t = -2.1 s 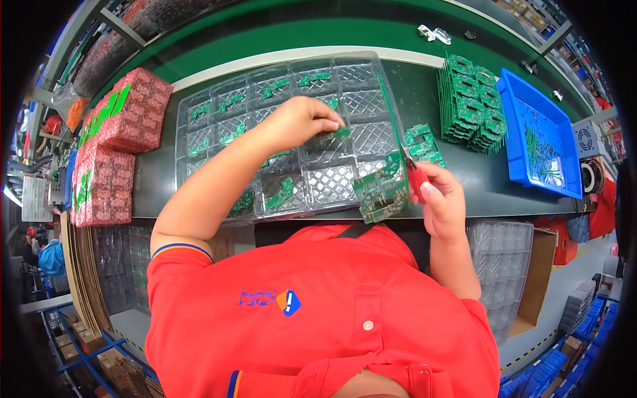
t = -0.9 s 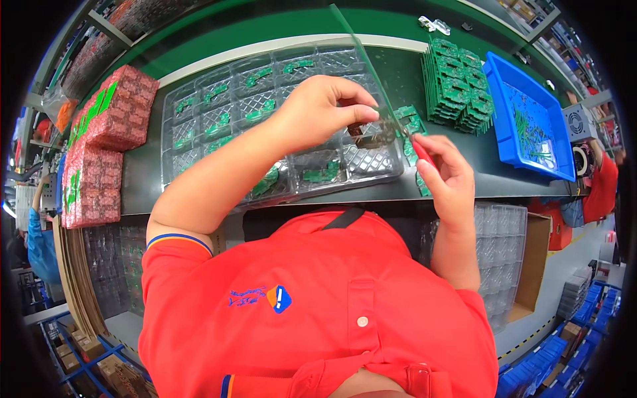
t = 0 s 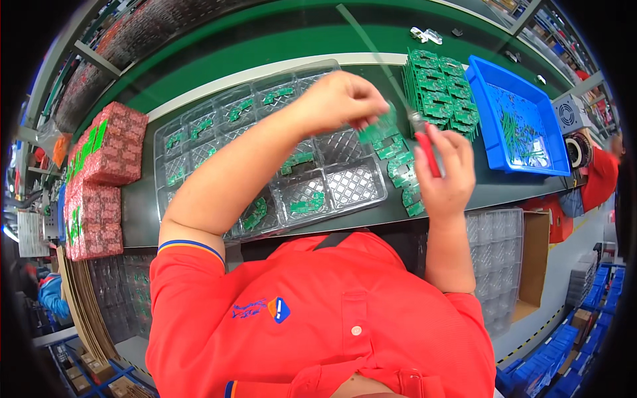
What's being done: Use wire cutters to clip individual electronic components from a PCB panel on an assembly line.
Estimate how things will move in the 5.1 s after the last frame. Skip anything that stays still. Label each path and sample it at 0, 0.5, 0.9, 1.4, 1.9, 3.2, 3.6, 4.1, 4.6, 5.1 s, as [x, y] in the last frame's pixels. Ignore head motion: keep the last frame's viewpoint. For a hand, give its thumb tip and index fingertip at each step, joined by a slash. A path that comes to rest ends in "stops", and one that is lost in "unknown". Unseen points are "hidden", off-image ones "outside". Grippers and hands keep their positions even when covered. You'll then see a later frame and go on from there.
red-handled wire cutters: [425, 145] [540, 182] [491, 179] [449, 176] [440, 203] hidden [476, 209] [481, 212] [485, 208] [487, 210]
green PCB panel with edge rail: [401, 169] [401, 169] [403, 170] [423, 183] [416, 235] hidden [441, 229] [445, 232] [448, 229] [450, 228]
small green circuit board: [377, 129] hidden hidden hidden hidden [342, 154] stops
small green circuit board: hidden hidden hidden hidden [408, 176] [350, 183] stops
left hand: [379, 104]/[373, 109] [377, 113]/[371, 109] [384, 136]/[375, 125] [398, 137]/[396, 134] [402, 156]/[405, 152] [453, 300]/[489, 277] [447, 299]/[482, 284] [460, 339]/[491, 327] [408, 292]/[414, 296] [406, 297]/[409, 300]
right hand: [428, 148]/[437, 126] [538, 179]/[546, 172] [488, 189]/[495, 174] [450, 190]/[449, 168] [447, 211]/[434, 190] [484, 216]/[488, 195] [476, 222]/[478, 202] [480, 225]/[482, 204] [483, 220]/[487, 201] [485, 224]/[490, 204]

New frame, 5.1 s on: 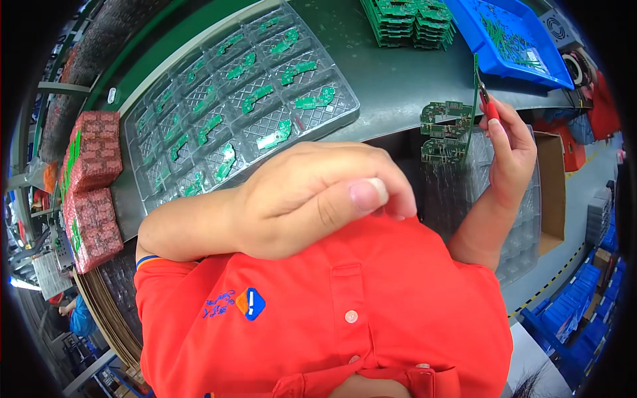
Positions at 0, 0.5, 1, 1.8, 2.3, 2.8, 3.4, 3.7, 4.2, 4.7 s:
red-handled wire cutters: [489, 106] hidden hidden [519, 145] [544, 257] [544, 263] [560, 289] [572, 236] [520, 89] [418, 32]
green PCB panel with edge rail: [448, 131] hidden hidden [478, 160] [509, 261] [510, 269] [514, 297] [518, 262] [476, 155] [382, 95]
clear plastic compartment tray: [488, 204] [488, 204] [488, 204] [488, 204] [518, 195] [514, 193] [579, 138] outside [225, 108] [217, 108]
left hand: [383, 196]/[398, 208] [504, 231]/[478, 197] [491, 182]/[474, 163] [490, 68]/[476, 103] [475, 165]/[477, 164] [476, 182]/[475, 179] [561, 131]/[571, 128] [155, 63]/[150, 60] [186, 216]/[180, 210] [229, 132]/[225, 79]
right hand: [490, 123]/[490, 99] [489, 129]/[489, 105] [486, 126]/[487, 102] [518, 160]/[520, 137] [541, 271]/[545, 247] [541, 278]/[546, 253] [550, 312]/[569, 282] [569, 273]/[581, 230] [538, 128]/[504, 75] [449, 52]/[414, 19]

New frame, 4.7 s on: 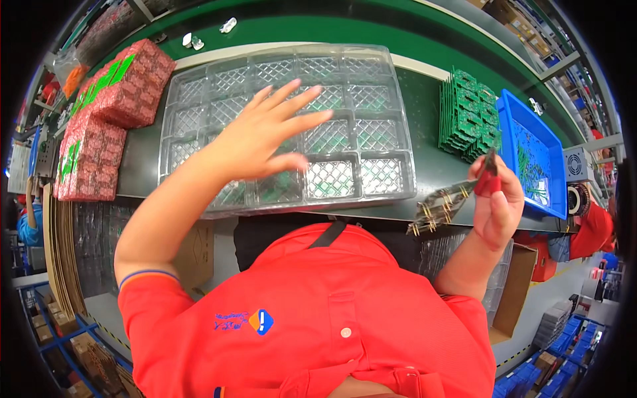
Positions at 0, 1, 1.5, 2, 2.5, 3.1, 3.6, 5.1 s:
red-handled wire cutters: [488, 177] [411, 131] [408, 119] [364, 137] [321, 115] [311, 109] [325, 133] [560, 175]
green PCB panel with edge rail: [443, 206] [378, 169] [370, 155] [330, 158] [285, 134] [282, 148] [276, 127] hidden
small green circuit board: hidden hidden hidden [322, 121] hidden hidden [206, 85] [206, 85]
small green circuit board: hidden hidden hidden hidden hidden hidden [258, 119] [185, 155]
left hand: [307, 165]/[325, 117] [316, 67]/[321, 52] [372, 108]/[380, 113] [310, 103]/[324, 103] [225, 79]/[229, 75] [205, 102]/[203, 99] [266, 125]/[271, 121] [184, 180]/[185, 180]
right hand: [498, 202]/[489, 165] [420, 136]/[409, 119] [412, 133]/[404, 110] [375, 143]/[360, 128] [320, 124]/[310, 101] [312, 126]/[305, 97] [322, 145]/[314, 117] [555, 168]/[562, 164]

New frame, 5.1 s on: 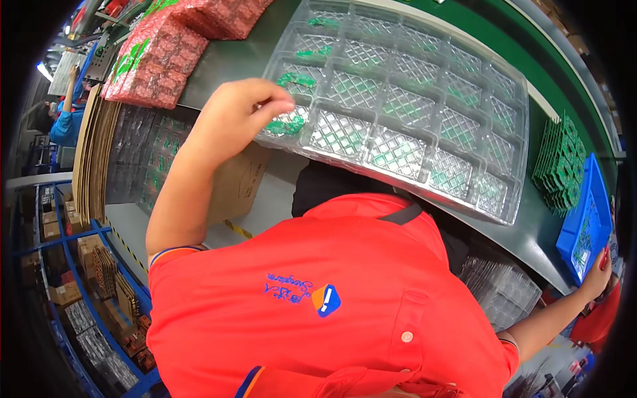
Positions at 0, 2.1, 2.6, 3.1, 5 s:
red-handled wire cutters: [604, 259] hidden hidden hidden [536, 153]
green PCB panel with two rails: hidden [573, 174] [553, 138] [570, 145] [469, 125]
green PCB panel with edge rail: hidden [583, 195] [583, 195] [590, 182] [506, 186]
small green circuit board: [284, 124] hidden hidden hidden [308, 108]
left hand: [287, 107]/[285, 108] [470, 175]/[467, 165] [552, 109]/[541, 103] [566, 121]/[564, 122] [448, 79]/[470, 95]
right hand: [604, 250]/[609, 249] outside unknown

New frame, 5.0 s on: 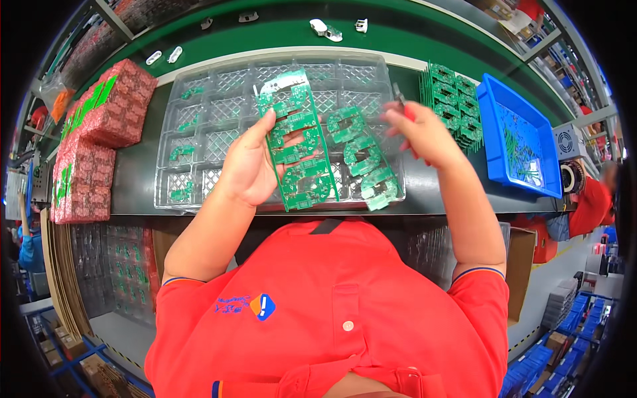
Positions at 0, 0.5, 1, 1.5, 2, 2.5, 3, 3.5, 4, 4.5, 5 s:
red-handled wire cutters: [407, 114] [393, 162] [391, 180] [384, 184] [405, 159] [411, 155] [526, 180] [415, 158] [339, 173] [332, 126] [342, 71]
green PCB panel with two rails: [296, 141] [309, 157] [325, 169] [308, 147] [352, 112] [326, 78] [334, 115] [325, 181] [291, 174] [287, 160] [310, 102]
small green circuit board: hidden hidden hidden hidden hidden hidden hidden hidden hidden [258, 113] [235, 79]
thin green PCB edge strip: hidden hidden hidden hidden [394, 108] [411, 77] hidden hidden hidden hidden hidden
left hand: [274, 111]/[304, 109] [284, 142]/[312, 123] [299, 152]/[329, 136] [280, 136]/[305, 108] [315, 142]/[337, 125] [316, 126]/[330, 102] [246, 129]/[228, 90] [322, 169]/[313, 142] [285, 166]/[277, 140] [247, 97]/[260, 99] [244, 67]/[247, 64]
right hand: [388, 113]/[383, 111] [398, 205]/[385, 135] [401, 218]/[386, 145] [392, 221]/[384, 155] [398, 193]/[406, 134] [416, 176]/[429, 133] [524, 188]/[533, 177] [441, 187]/[417, 138] [351, 193]/[330, 147] [355, 130]/[321, 119] [355, 87]/[338, 61]

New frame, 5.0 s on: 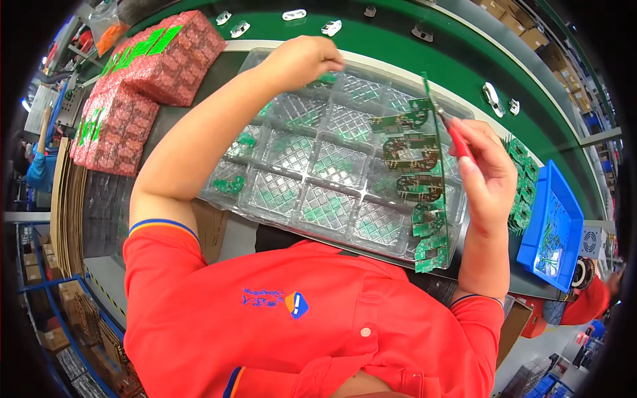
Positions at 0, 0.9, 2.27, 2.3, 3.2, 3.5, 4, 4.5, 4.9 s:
red-handled wire cutters: [457, 137] [437, 156] [401, 217] [403, 218] [452, 230] [455, 236] [459, 216] [561, 261] [535, 252]
green PCB panel with two rails: [413, 154] [385, 188] [361, 225] [362, 225] [425, 200] [424, 237] [430, 186] [581, 218] hidden
green PCB panel with edge rail: [430, 224] [430, 224] [430, 224] [430, 224] [430, 224] [430, 224] [430, 224] [430, 224] [443, 239]
small green circuit board: hidden hidden hidden hidden hidden [428, 169] [397, 132] [372, 106] [356, 91]
left hand: [339, 69]/[342, 67] [384, 156]/[388, 141] [298, 190]/[294, 180] [314, 193]/[309, 182] [429, 185]/[429, 174] [429, 140]/[431, 138] [424, 142]/[419, 143] [372, 109]/[366, 103] [425, 160]/[418, 148]
right hand: [462, 161]/[457, 125] [440, 179]/[433, 138] [403, 232]/[400, 197] [401, 231]/[401, 196] [449, 249]/[455, 210] [470, 252]/[449, 225] [456, 227]/[465, 200] [558, 261]/[569, 254] [533, 265]/[538, 245]

